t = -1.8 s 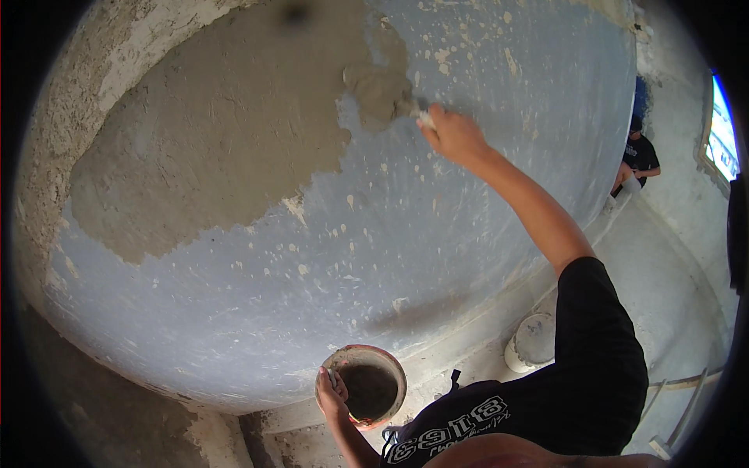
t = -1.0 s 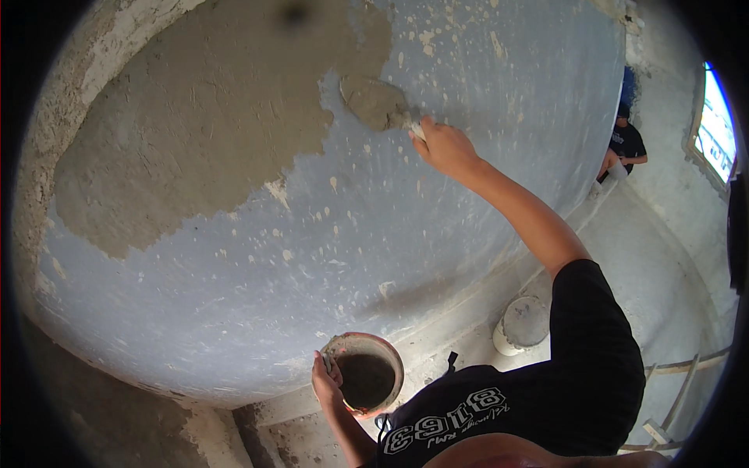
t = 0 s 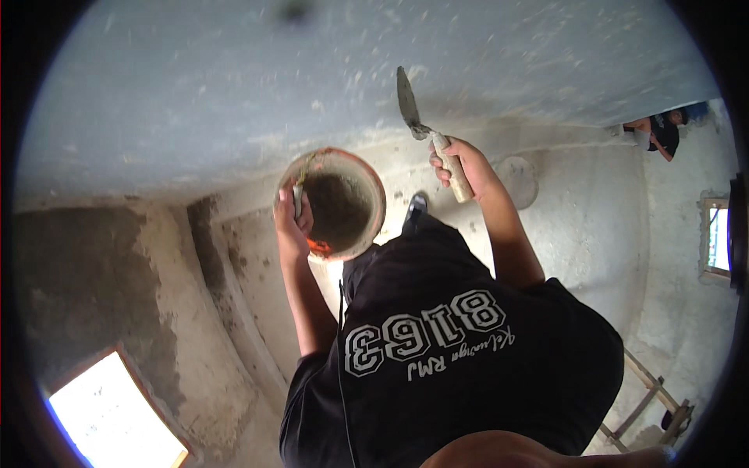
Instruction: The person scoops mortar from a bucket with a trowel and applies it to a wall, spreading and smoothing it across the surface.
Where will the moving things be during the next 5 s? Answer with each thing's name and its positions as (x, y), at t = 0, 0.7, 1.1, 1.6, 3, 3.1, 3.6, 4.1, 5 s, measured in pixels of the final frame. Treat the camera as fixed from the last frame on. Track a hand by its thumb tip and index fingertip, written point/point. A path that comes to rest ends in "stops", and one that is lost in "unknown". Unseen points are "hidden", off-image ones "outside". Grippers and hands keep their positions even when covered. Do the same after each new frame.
pointed trowel with wooden handle: (421, 126) (312, 242) (300, 240) (302, 210) (302, 243) (304, 235) (301, 198) (307, 211) (320, 240)
orange mortar bucket: (331, 205) (283, 243) (281, 237) (283, 239) (260, 232) (264, 230) (277, 225) (304, 244) (262, 236)
left hand: (279, 191)/(298, 180) (270, 233)/(270, 254) (259, 230)/(262, 242) (277, 219)/(285, 223) (233, 221)/(240, 238) (238, 219)/(244, 236) (264, 206)/(265, 197) (275, 206)/(281, 222) (228, 219)/(240, 224)
right hand: (448, 146)/(432, 149) (347, 256)/(335, 240) (318, 243)/(318, 241) (312, 222)/(312, 218) (338, 225)/(330, 220) (349, 222)/(338, 217) (323, 210)/(323, 206) (340, 244)/(340, 240) (372, 241)/(356, 230)

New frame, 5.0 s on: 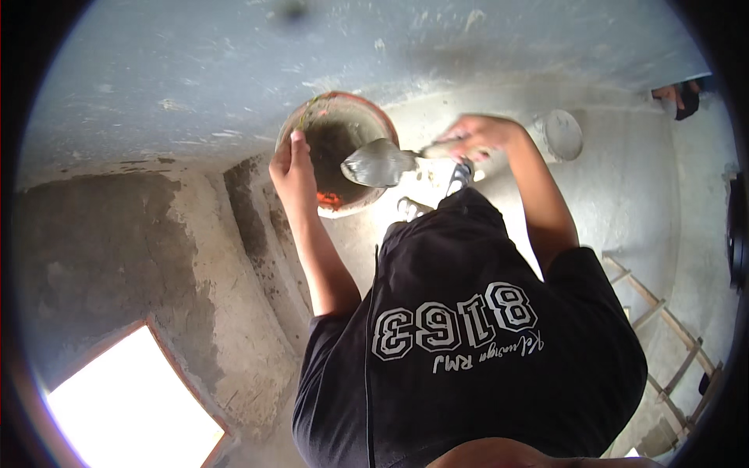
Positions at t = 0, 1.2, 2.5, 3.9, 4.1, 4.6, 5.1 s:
orange mortar bucket: (338, 153) (434, 90) (434, 43) (441, 45) (437, 48) stops
left hand: (299, 134)/(311, 143) (393, 48)/(400, 77) (400, 9)/(408, 32) (408, 7)/(414, 31) (404, 10)/(412, 33) stops

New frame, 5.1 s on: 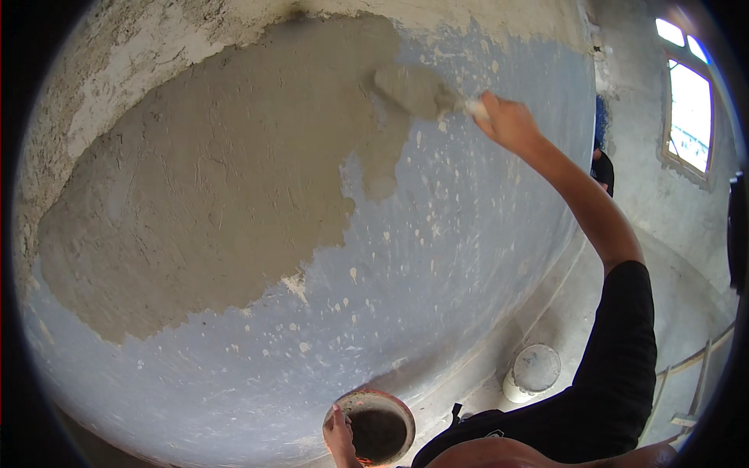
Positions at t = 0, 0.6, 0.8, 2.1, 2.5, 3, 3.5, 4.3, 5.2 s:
pointed trowel with wooden handle: (431, 96) (417, 108) (425, 90) (467, 252) (434, 305) (404, 358) (396, 396) (427, 404) (448, 398)
orange mortar bucket: (371, 429) (367, 431) (367, 429) (371, 428) (368, 419) (372, 413) (372, 420) (358, 435) (356, 432)
left hand: (333, 406)/(347, 423) (329, 408)/(344, 424) (331, 408)/(345, 424) (331, 418)/(342, 432) (330, 409)/(337, 427) (331, 408)/(341, 424) (316, 416)/(325, 425) (295, 419)/(304, 427) (301, 418)/(310, 426)
right hand: (473, 116)/(482, 104) (468, 113)/(475, 100) (474, 101)/(482, 88) (491, 276)/(475, 294) (464, 321)/(448, 337) (443, 363)/(437, 352) (426, 373)/(409, 370) (454, 386)/(436, 381) (475, 385)/(460, 379)

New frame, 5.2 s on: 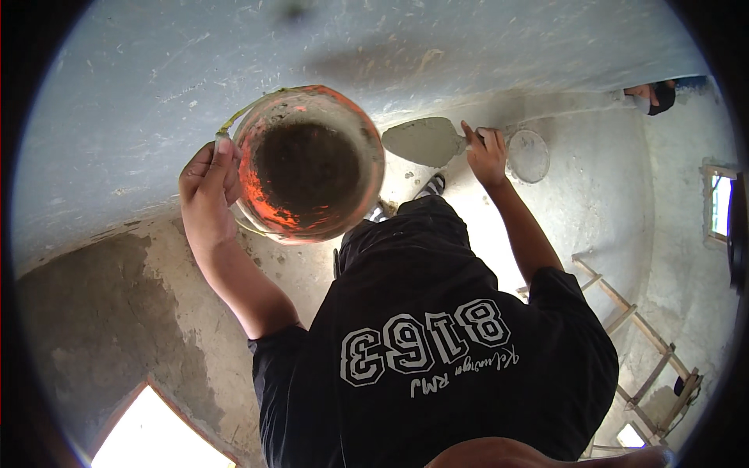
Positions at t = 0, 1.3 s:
pointed trowel with wooden handle: (438, 142) (396, 132)
orange mortar bucket: (307, 164) (297, 181)
left hand: (222, 139)/(236, 152) (287, 119)/(281, 140)
right hand: (475, 143)/(463, 124) (444, 117)/(423, 102)

